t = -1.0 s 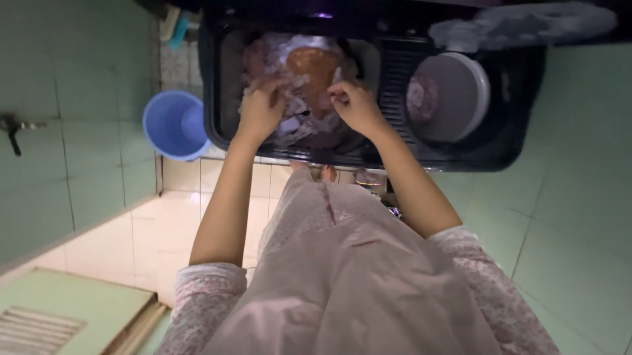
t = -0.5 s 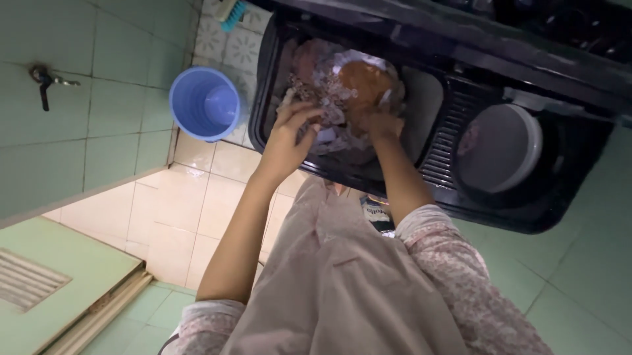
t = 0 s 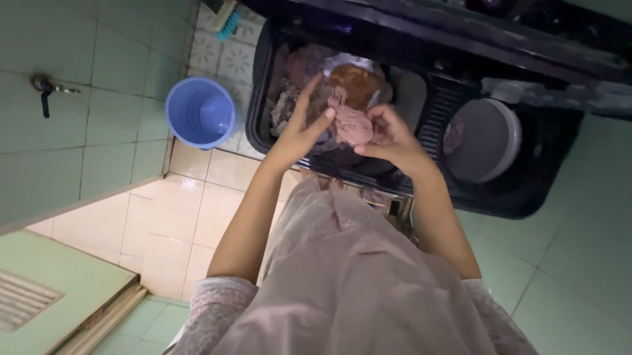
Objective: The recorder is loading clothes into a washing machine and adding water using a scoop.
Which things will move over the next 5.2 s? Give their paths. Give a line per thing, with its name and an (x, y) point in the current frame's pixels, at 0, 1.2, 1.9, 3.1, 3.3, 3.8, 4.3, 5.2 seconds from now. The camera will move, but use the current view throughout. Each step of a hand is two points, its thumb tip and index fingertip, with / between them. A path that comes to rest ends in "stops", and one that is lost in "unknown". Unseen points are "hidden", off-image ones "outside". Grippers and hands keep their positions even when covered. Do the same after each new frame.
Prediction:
pink underwear: (351, 123) (337, 126) (359, 121) (487, 139) (462, 131) (454, 126) stops
orange-brown underwear: (354, 84) (354, 84) (354, 84) (354, 84) (354, 84) (354, 84) (354, 84) (364, 99)
left hand: (332, 112)/(324, 77) (333, 91)/(338, 82) (355, 115)/(355, 102) (534, 142)/(547, 137) (502, 157)/(507, 150) (427, 123)/(440, 112) (348, 117)/(347, 108) (373, 108)/(354, 106)
right hand: (359, 151)/(366, 120) (374, 143)/(379, 129) (420, 127)/(431, 106) (563, 172)/(570, 168) (528, 174)/(526, 177) (507, 147)/(503, 141) (356, 130)/(359, 114) (362, 127)/(396, 90)

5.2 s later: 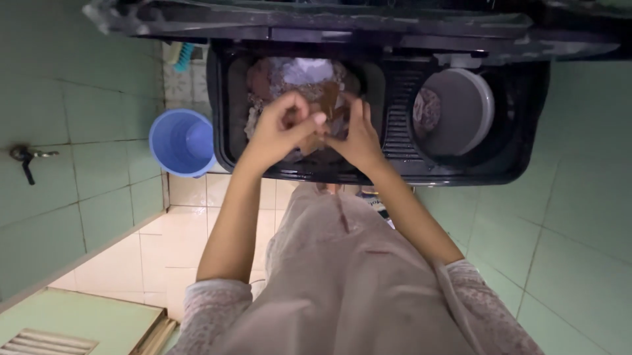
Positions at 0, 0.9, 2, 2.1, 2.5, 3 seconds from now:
orange-brown underwear: (324, 110) (346, 103) (322, 104) (309, 101) (303, 93) (320, 115)
left hand: (318, 117)/(301, 119) (277, 103)/(261, 69) (316, 110)/(325, 87) (315, 116)/(313, 81) (232, 90)/(227, 104) (266, 114)/(259, 119)
right hand: (322, 137)/(343, 94) (400, 93)/(381, 74) (326, 147)/(338, 106) (335, 121)/(339, 100) (342, 86)/(339, 81) (361, 105)/(360, 98)

